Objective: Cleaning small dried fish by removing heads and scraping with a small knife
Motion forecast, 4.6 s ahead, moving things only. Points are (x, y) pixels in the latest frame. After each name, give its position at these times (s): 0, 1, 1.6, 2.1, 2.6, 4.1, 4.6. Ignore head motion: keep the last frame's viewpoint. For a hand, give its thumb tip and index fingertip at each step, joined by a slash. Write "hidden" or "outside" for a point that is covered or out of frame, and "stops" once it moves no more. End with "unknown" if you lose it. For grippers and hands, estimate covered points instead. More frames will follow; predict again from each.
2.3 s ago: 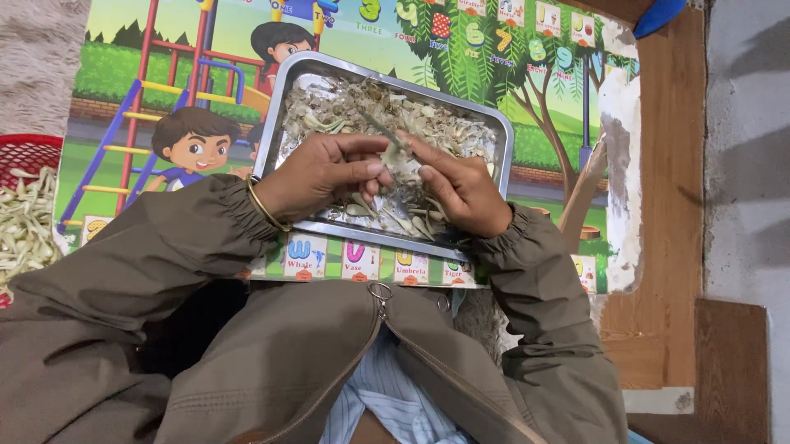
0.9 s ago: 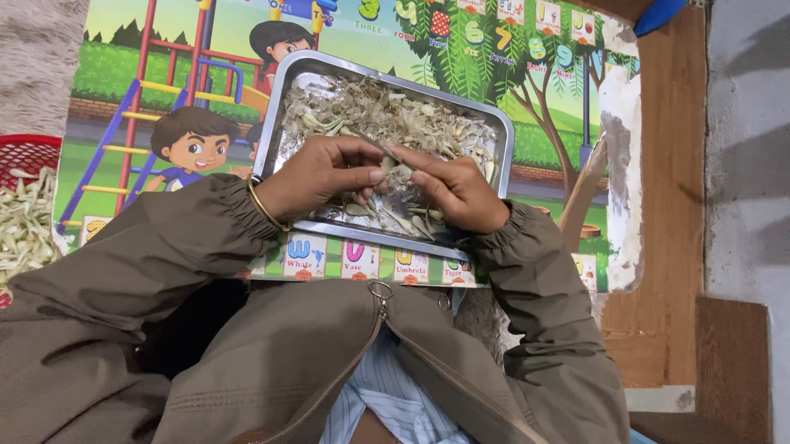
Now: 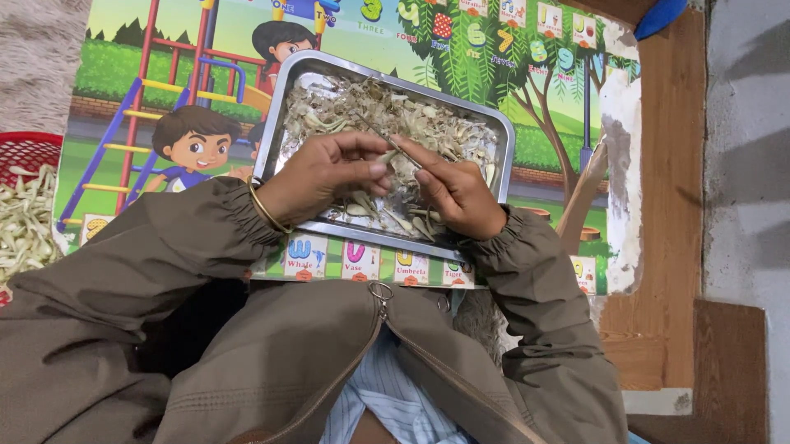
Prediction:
small knife: (402, 150) (393, 147) (388, 157) (392, 142) (386, 165) (390, 166) (406, 136)
right hand: (423, 174)/(399, 139) (421, 175)/(400, 140) (412, 173)/(402, 119) (415, 172)/(395, 137) (411, 185)/(402, 132) (414, 181)/(402, 132) (426, 170)/(408, 133)

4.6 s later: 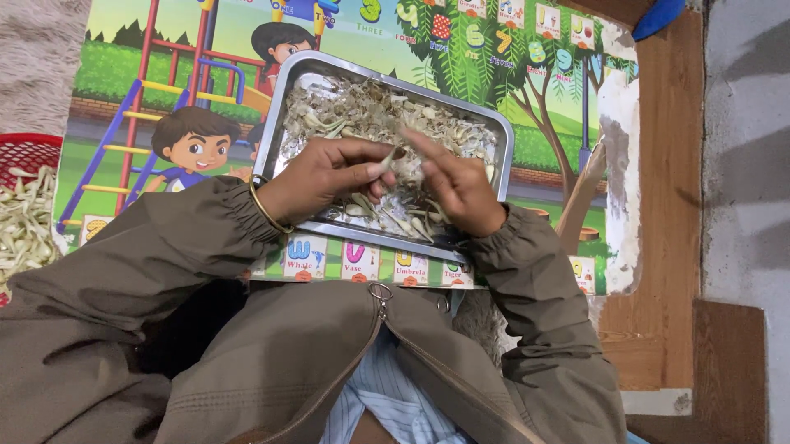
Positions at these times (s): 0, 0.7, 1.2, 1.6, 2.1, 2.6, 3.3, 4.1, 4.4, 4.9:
small knife: (405, 137) (399, 134) (387, 152) (381, 148) (386, 150) (379, 146) (394, 145) (387, 145) (392, 143) (387, 158)
small pale dried fish: (388, 160) (384, 160) (378, 158) (378, 159) (376, 156) (377, 157) (376, 152) (379, 158) (377, 148) (380, 160)
left hand: (378, 169)/(396, 148) (378, 170)/(394, 144) (381, 168)/(382, 158) (382, 169)/(382, 158) (377, 166)/(378, 152) (379, 164)/(378, 162) (377, 163)/(383, 148) (378, 164)/(379, 151) (375, 157)/(374, 145) (379, 166)/(378, 152)
right hand: (425, 171)/(408, 133) (422, 167)/(406, 131) (413, 179)/(397, 147) (412, 170)/(388, 145) (407, 176)/(395, 138) (414, 172)/(393, 144) (419, 178)/(404, 143) (411, 174)/(391, 145) (414, 173)/(394, 143) (409, 180)/(390, 145)

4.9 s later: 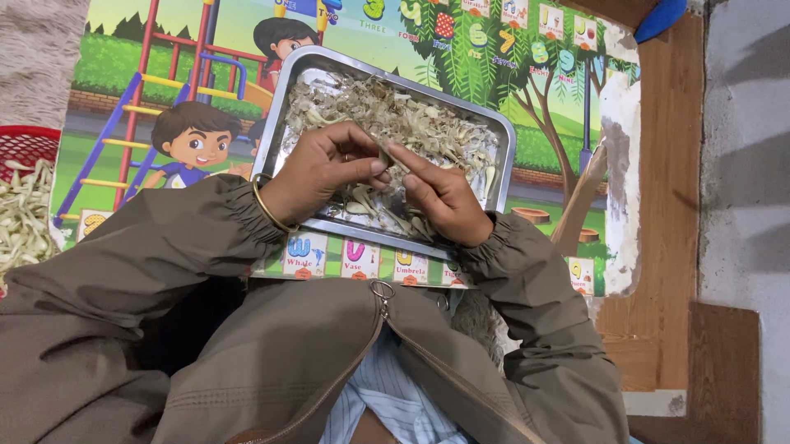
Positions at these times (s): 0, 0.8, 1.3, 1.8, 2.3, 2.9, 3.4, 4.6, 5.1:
small knife: (390, 157) (393, 162) (393, 156) (388, 154) (383, 155) (385, 154) (389, 156) (378, 148) (408, 142)

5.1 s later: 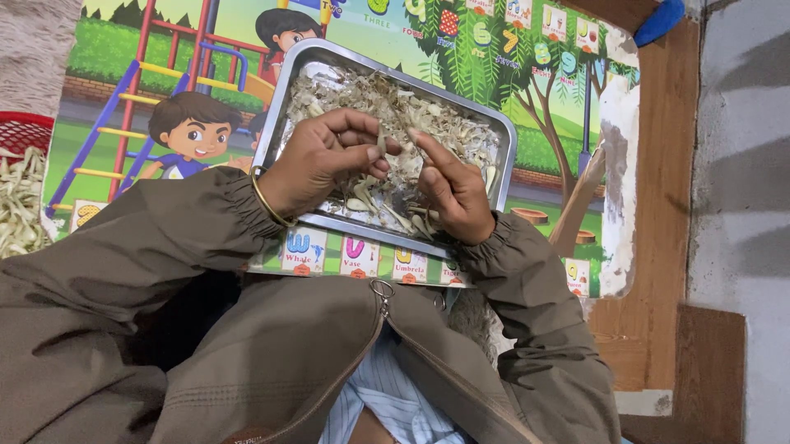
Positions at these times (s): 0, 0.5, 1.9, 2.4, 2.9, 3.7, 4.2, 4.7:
small knife: (413, 141) (387, 149) (376, 142) (415, 132) (419, 126) (418, 136) (392, 146) (389, 160)
small pale dried fish: (381, 144) (385, 160) (377, 156) (385, 144) (393, 148) (384, 145) (388, 153) (389, 151)
right hand: (427, 173)/(413, 137) (413, 181)/(397, 152) (425, 165)/(399, 139) (428, 165)/(424, 148) (427, 161)/(418, 120) (433, 169)/(420, 129) (415, 180)/(402, 144) (415, 186)/(402, 145)

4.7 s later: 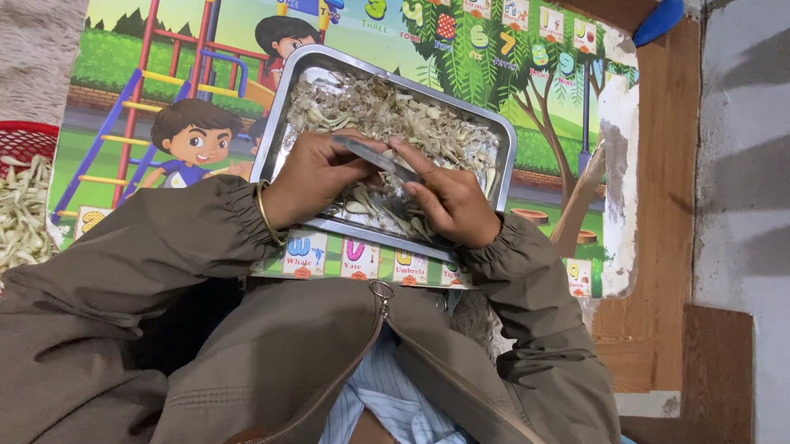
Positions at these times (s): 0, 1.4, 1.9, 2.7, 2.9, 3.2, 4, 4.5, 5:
small knife: (386, 163) (389, 169) (390, 160) (400, 165) (397, 163) (389, 164) (392, 168) (405, 164) (391, 173)
small pale dried fish: (386, 154) (388, 163) (391, 172) (391, 173) (389, 167) (388, 172) (392, 175) (389, 181) (390, 182)
left hand: (380, 166)/(388, 149) (376, 171)/(390, 160) (376, 166)/(389, 159) (386, 179)/(390, 166) (382, 175)/(387, 163) (388, 178)/(394, 166) (381, 173)/(386, 172) (382, 187)/(385, 187) (383, 184)/(388, 184)
right hand: (413, 188)/(399, 149) (417, 193)/(396, 155) (419, 188)/(398, 157) (427, 185)/(401, 160) (423, 187)/(399, 155) (418, 188)/(394, 161) (418, 193)/(397, 158) (428, 188)/(399, 163) (421, 196)/(397, 170)

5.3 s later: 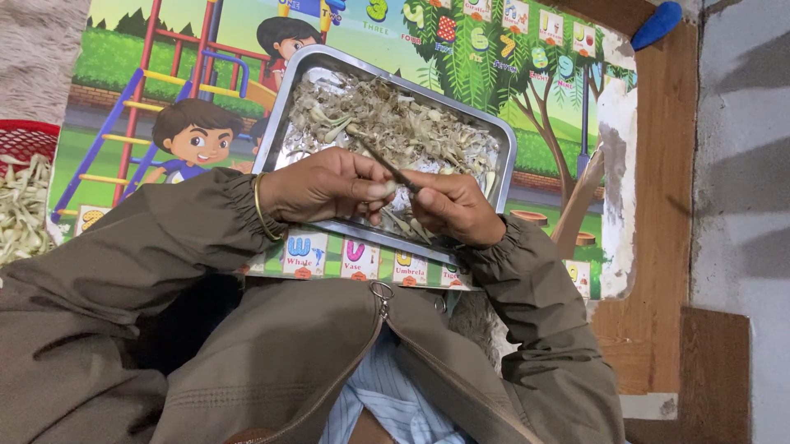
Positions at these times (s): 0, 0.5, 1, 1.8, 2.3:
small knife: (394, 171) (414, 157) (415, 167) (407, 175) (417, 165)
small pale dried fish: (389, 189) (387, 162) (387, 168) (387, 178) (386, 169)
left hand: (385, 193)/(387, 197) (385, 172)/(385, 155) (387, 182)/(398, 161) (387, 194)/(394, 175) (388, 187)/(401, 160)
right hand: (424, 192)/(398, 172) (430, 181)/(412, 150) (424, 188)/(406, 144) (428, 192)/(400, 165) (431, 183)/(408, 150)

